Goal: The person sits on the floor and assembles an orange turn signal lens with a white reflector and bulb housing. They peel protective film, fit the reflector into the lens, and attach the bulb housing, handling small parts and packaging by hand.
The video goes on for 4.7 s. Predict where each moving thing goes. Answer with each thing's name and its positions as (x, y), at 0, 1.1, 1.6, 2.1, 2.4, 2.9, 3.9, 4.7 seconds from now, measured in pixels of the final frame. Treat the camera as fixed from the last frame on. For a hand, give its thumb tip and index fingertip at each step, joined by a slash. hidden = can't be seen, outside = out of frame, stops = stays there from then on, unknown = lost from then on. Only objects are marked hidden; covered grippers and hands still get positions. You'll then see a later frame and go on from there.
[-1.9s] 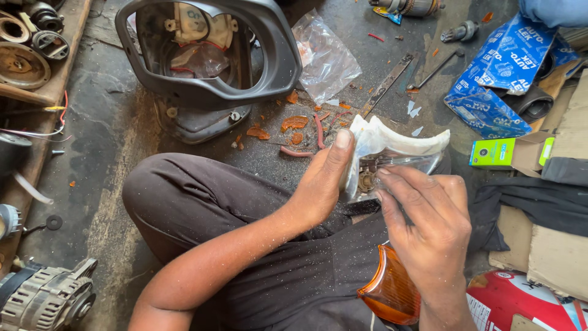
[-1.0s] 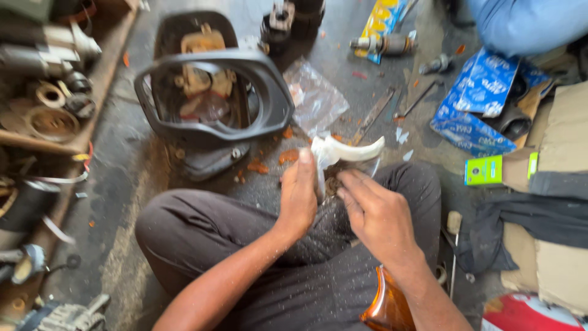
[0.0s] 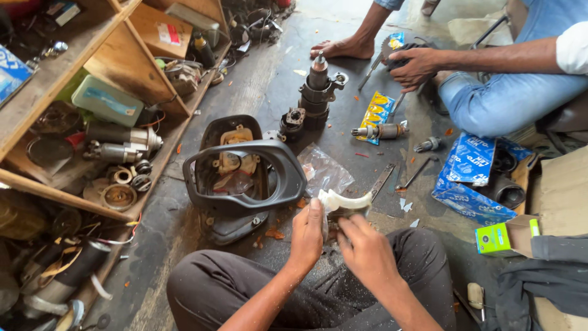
white reflector housing: (342, 207) (349, 192) (347, 197) (348, 195) (346, 197) (342, 197) (344, 196) (348, 210)
orange turn signal lens: (390, 324) (390, 324) (390, 324) (390, 324) (390, 324) (390, 324) (390, 324) outside
left hand: (313, 202)/(333, 214) (319, 183)/(328, 207) (312, 183)/(325, 211) (318, 184)/(331, 206) (313, 187)/(334, 205) (315, 187)/(323, 213) (305, 184)/(331, 190) (311, 190)/(334, 191)
right hand: (340, 235)/(341, 221) (343, 219)/(340, 202) (348, 225)/(346, 209) (346, 226)/(338, 212) (343, 225)/(335, 216) (340, 229)/(339, 207) (343, 228)/(336, 203) outside

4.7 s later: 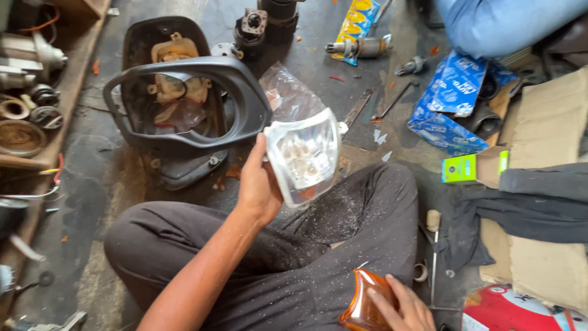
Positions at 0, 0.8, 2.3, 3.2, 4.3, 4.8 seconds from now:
white reflector housing: (305, 156) (317, 184) (340, 203) (337, 180) (357, 204) (350, 207)
orange turn signal lens: (369, 302) (343, 175) (333, 163) (331, 159) (354, 223) (349, 231)
left hand: (259, 135)/(290, 134) (302, 166)/(335, 166) (306, 165)/(333, 168) (314, 186)/(322, 164) (341, 255)/(352, 207) (328, 251)/(332, 222)
right hand: (384, 317)/(374, 294) (316, 217)/(379, 158) (369, 174)/(360, 155) (367, 196)/(363, 181) (366, 245)/(365, 190) (351, 246)/(366, 202)

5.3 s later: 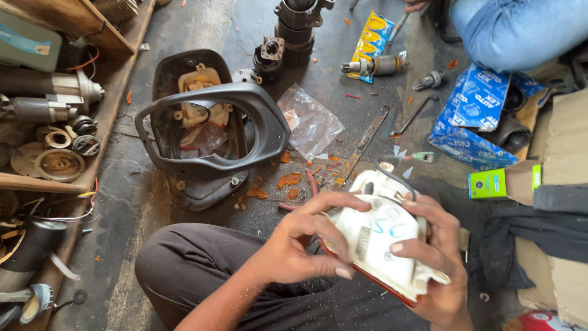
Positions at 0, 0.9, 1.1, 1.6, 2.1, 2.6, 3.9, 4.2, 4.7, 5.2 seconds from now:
white reflector housing: (381, 234) (362, 166) hidden hidden hidden hidden hidden hidden hidden hidden
orange turn signal lens: (372, 279) (366, 205) (336, 177) (328, 169) (327, 176) (323, 177) (246, 207) stops
yellow and blue glue sachet strip: (370, 46) (370, 46) (370, 46) (370, 46) (370, 46) (370, 46) (370, 46) (385, 61) (388, 76) (362, 221)
left hand: (346, 281)/(341, 261) (329, 197)/(336, 186) (297, 171)/(310, 167) (300, 150)/(308, 153) (303, 165)/(308, 170) (287, 156)/(291, 155) (186, 219)/(160, 212) (194, 211)/(178, 213) (226, 195)/(219, 185) (369, 193)/(364, 185)
right hand: (378, 276)/(393, 253) (401, 247)/(429, 193) (419, 221)/(425, 198) (350, 154)/(345, 149) (340, 166)/(339, 154) (431, 73)/(414, 62) (398, 117)/(400, 104) (379, 85)/(384, 68) (388, 82)/(387, 79) (370, 196)/(372, 189)

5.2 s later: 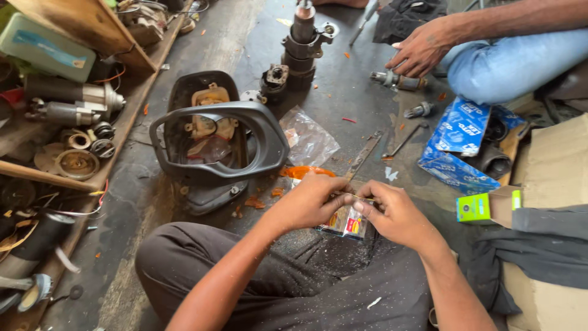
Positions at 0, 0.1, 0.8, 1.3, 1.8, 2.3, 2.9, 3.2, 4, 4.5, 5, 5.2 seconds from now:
yellow and blue glue sachet strip: (345, 218) (328, 218) (322, 211) (294, 197) (285, 208) (307, 220) (319, 220) (323, 222) (330, 251) (324, 219) (305, 216) (308, 221)
torn foil glue sachet: hidden hidden hidden hidden hidden (323, 184) (331, 207) (334, 223) (258, 200) stops
left hand: (355, 200)/(351, 194) (347, 199)/(344, 193) (318, 180)/(326, 151) (332, 186)/(329, 161) (329, 177)/(331, 179) (318, 175)/(326, 158) (335, 194)/(336, 190) (337, 204)/(340, 201) (309, 175)/(300, 167) (338, 184)/(335, 187) (340, 186)/(336, 182) (328, 174)/(317, 178)
right hand: (357, 206)/(360, 200) (351, 205)/(355, 200) (358, 186)/(359, 168) (342, 193)/(344, 190) (333, 202)/(327, 195) (360, 199)/(358, 190) (351, 202)/(354, 195) (344, 209)/(345, 200) (371, 231)/(371, 227) (348, 207)/(347, 198) (344, 204)/(342, 195) (337, 206)/(335, 202)

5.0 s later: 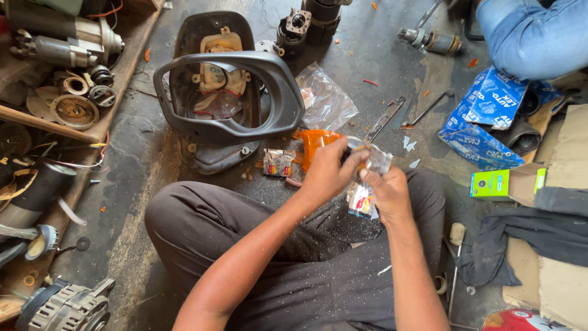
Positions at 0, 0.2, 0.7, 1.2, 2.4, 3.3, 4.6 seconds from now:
yellow and blue glue sachet strip: (366, 184) (355, 191) (360, 177) (365, 174) (361, 183) (360, 179) (338, 158)
left hand: (365, 152)/(358, 148) (350, 139)/(337, 143) (350, 157)/(343, 157) (356, 157)/(355, 152) (347, 176)/(335, 174) (370, 174)/(364, 171) (341, 135)/(342, 140)
right hand: (363, 172)/(361, 162) (355, 173)/(352, 169) (367, 158)/(366, 142) (367, 165)/(368, 150) (372, 167)/(369, 143) (379, 178)/(381, 172) outside

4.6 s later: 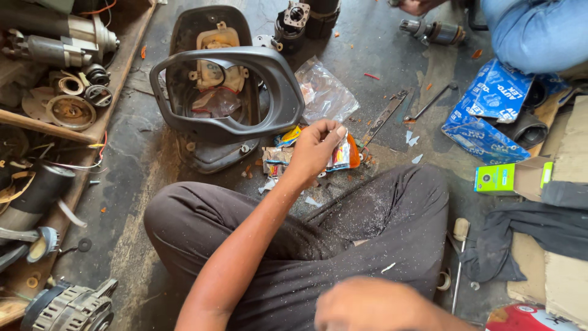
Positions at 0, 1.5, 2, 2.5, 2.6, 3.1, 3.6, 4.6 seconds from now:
small white glue tube: hidden (337, 186) (338, 173) (339, 161) (346, 153) (374, 162) (391, 162) (393, 167)
left hand: (343, 131)/(344, 136) (311, 138)/(309, 133) (276, 121)/(263, 110) (329, 156)/(327, 130) (342, 156)/(341, 150) (366, 153)/(361, 173) (379, 166)/(391, 181) (383, 179)/(382, 175)
right hand: outside (344, 177)/(345, 175) (318, 200)/(318, 197) (338, 167)/(338, 161) (355, 156)/(353, 150) (384, 169)/(382, 158) (402, 159)/(403, 152) (409, 171)/(412, 139)

